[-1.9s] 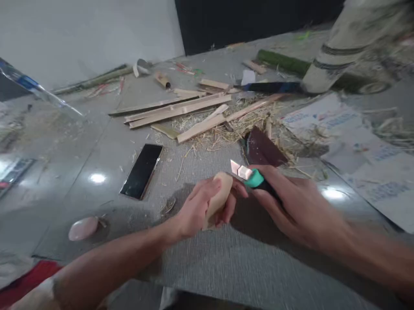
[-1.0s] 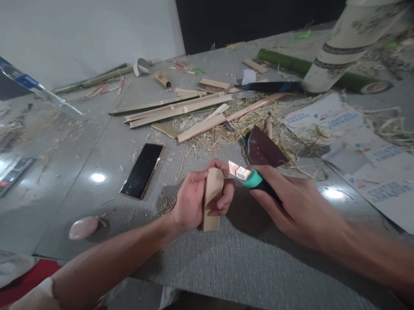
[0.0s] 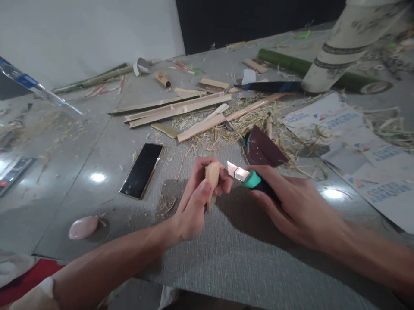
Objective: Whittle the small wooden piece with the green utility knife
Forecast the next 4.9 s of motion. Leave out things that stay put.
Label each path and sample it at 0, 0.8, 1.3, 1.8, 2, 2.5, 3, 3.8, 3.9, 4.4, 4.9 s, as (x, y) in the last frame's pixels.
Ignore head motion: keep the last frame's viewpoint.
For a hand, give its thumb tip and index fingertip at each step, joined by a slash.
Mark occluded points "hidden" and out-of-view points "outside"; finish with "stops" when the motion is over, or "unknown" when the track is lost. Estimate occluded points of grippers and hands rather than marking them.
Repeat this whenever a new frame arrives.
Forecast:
small flat wooden piece with rounded tip: (212, 184) (211, 198) (212, 200) (212, 201) (212, 199) (214, 200) (201, 192) (199, 187) stops
left hand: (205, 177)/(221, 175) (199, 185)/(213, 212) (202, 199)/(214, 213) (209, 204)/(219, 210) (212, 203)/(221, 209) (216, 211)/(220, 210) (199, 185)/(219, 197) (191, 166)/(213, 185) (194, 167)/(212, 184) (201, 170)/(214, 182) (201, 171)/(211, 181)

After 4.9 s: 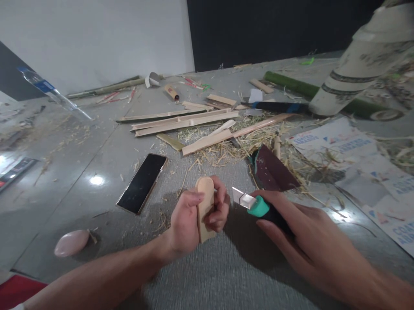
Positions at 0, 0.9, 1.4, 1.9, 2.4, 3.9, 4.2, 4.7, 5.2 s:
small flat wooden piece with rounded tip: (206, 209) (206, 209) (206, 208) (207, 207) (206, 207) (205, 211) (205, 211) (210, 214) (224, 214)
green and black utility knife: (260, 208) (258, 209) (259, 209) (261, 207) (261, 207) (260, 205) (260, 204) (262, 205) (258, 218)
left hand: (209, 193)/(218, 204) (210, 192)/(218, 204) (208, 193)/(218, 203) (210, 192)/(219, 203) (214, 191)/(224, 198) (211, 193)/(217, 202) (210, 193)/(217, 201) (220, 195)/(227, 204) (267, 242)/(238, 225)
right hand: (259, 214)/(250, 203) (259, 216)/(248, 204) (259, 215)/(249, 205) (261, 215)/(250, 203) (263, 215)/(251, 204) (257, 214)/(250, 200) (259, 213)/(251, 202) (261, 215)/(251, 201) (260, 225)/(244, 208)

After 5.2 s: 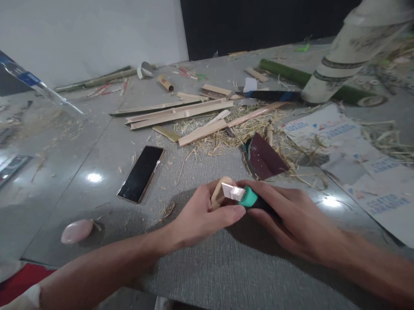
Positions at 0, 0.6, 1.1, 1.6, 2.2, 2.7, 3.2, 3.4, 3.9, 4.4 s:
small flat wooden piece with rounded tip: (219, 195) (220, 196) (221, 200) (209, 203) (211, 204) (206, 197) stops
left hand: (256, 216)/(231, 205) (258, 214)/(231, 212) (250, 196)/(234, 220) (211, 172)/(229, 205) (217, 181)/(233, 209) (210, 166)/(222, 175) (207, 164)/(214, 171) (204, 166)/(215, 173) (203, 169)/(214, 173) (204, 171)/(215, 175)

